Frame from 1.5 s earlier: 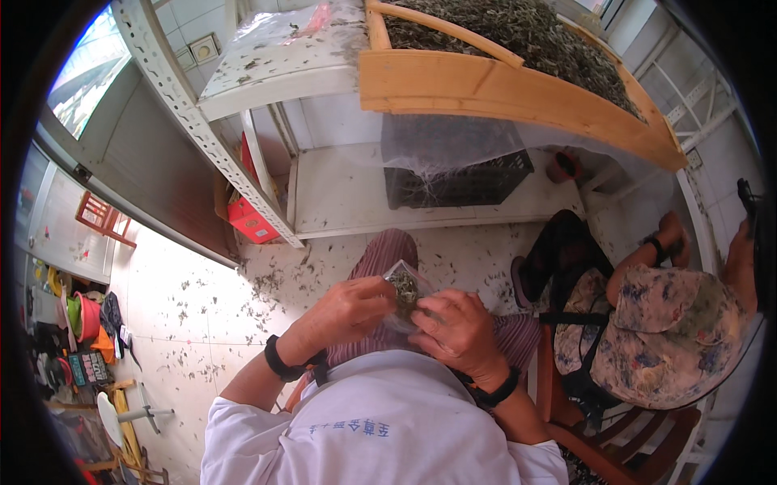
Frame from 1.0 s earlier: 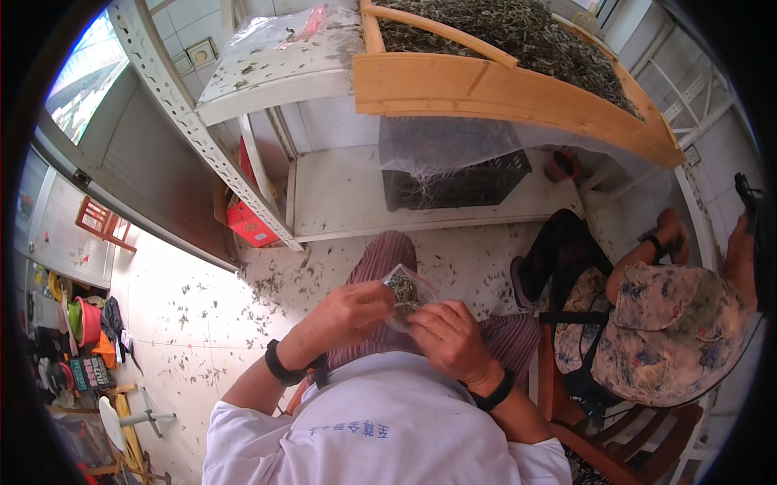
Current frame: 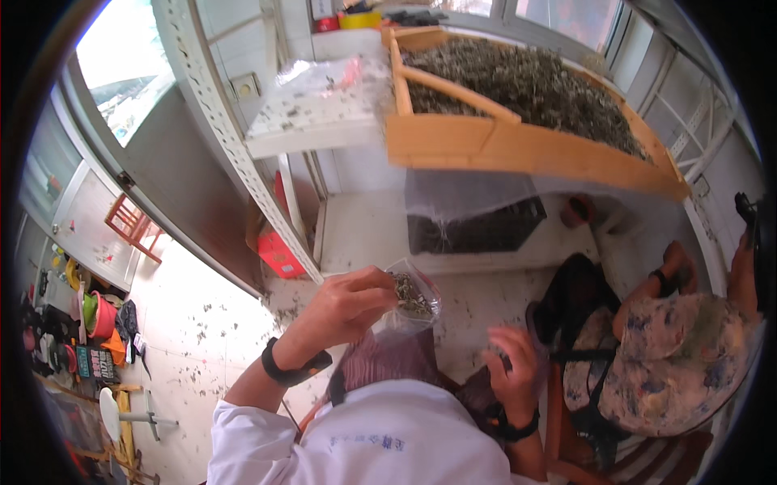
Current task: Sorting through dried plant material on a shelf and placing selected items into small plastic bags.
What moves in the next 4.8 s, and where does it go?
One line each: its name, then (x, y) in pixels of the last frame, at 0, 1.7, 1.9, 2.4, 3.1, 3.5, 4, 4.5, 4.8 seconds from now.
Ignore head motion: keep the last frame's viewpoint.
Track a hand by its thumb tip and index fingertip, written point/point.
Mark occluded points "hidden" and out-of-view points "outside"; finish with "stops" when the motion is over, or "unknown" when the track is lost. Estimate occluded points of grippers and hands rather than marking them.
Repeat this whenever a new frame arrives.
clear plastic bag of dried leaves: (412, 299) (353, 81) (372, 80) stops
left hand: (385, 308)/(391, 303) (359, 29)/(352, 36) (370, 34)/(371, 38) (375, 29)/(389, 20) (367, 262)/(382, 250) (377, 344)/(388, 338) (384, 347)/(394, 339) (388, 343)/(401, 335) (384, 345)/(401, 335)
right hand: (487, 352)/(495, 340) (501, 355)/(503, 349) (499, 353)/(501, 346) (506, 350)/(508, 343) (597, 224)/(599, 208) (575, 131)/(581, 115) (552, 159)/(553, 133) (542, 137)/(539, 111) (527, 153)/(523, 121)

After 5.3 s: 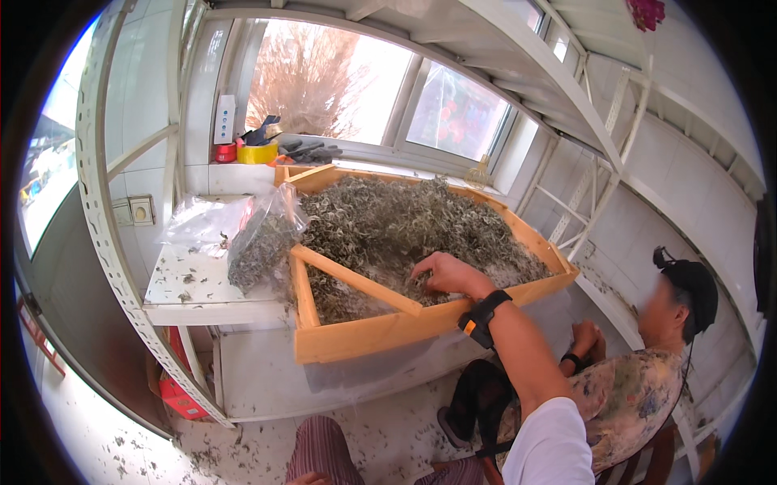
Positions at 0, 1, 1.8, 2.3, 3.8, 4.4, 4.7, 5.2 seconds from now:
handful of dried leaves: (424, 284) (383, 279) (400, 286) hidden (436, 284) (464, 269) (480, 273) (475, 402)
left hand: outside/(329, 483) outside/(319, 480) (308, 482)/(314, 477) (309, 483)/(314, 480) outside/(313, 484) (314, 479)/(320, 474) (342, 449)/(350, 448) (464, 408)/(461, 370)
right hand: (423, 287)/(412, 275) (380, 296)/(369, 273) (403, 303)/(390, 286) (390, 298)/(394, 278) (438, 298)/(438, 286) (454, 251)/(458, 244) (479, 247)/(472, 243) (479, 382)/(472, 377)

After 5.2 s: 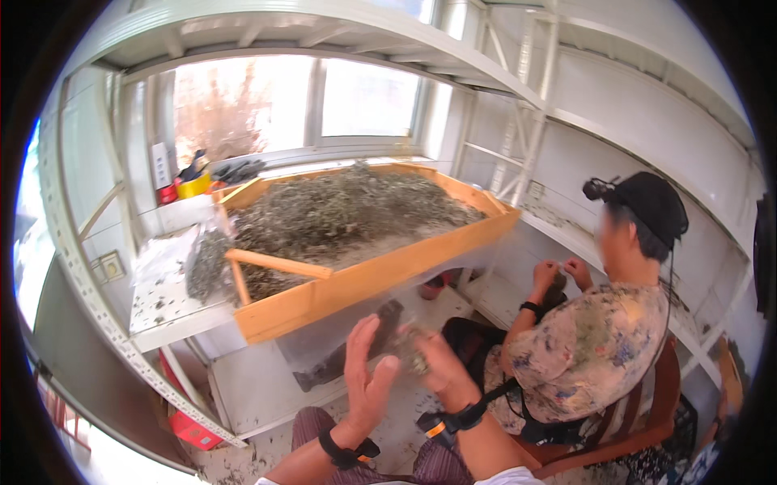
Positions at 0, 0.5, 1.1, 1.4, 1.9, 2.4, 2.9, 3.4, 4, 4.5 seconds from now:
handful of dried leaves: (413, 353) (430, 421) (380, 439) (389, 429) (407, 408) hidden hidden hidden hidden hidden
left hand: (389, 357)/(377, 323) (434, 418)/(438, 413) (375, 427)/(375, 426) (361, 420)/(356, 420) (422, 403)/(424, 397) (432, 390)/(428, 378) (410, 395)/(403, 393) (398, 391)/(385, 390) (415, 390)/(403, 384) (435, 407)/(433, 382)
right hand: (410, 333)/(402, 331) (411, 413)/(400, 419) (397, 422)/(375, 420) (385, 413)/(372, 415) (406, 380)/(391, 385) (412, 370)/(402, 371) (428, 370)/(401, 382) (420, 386)/(400, 391) (407, 397)/(381, 385) (400, 411)/(391, 393)

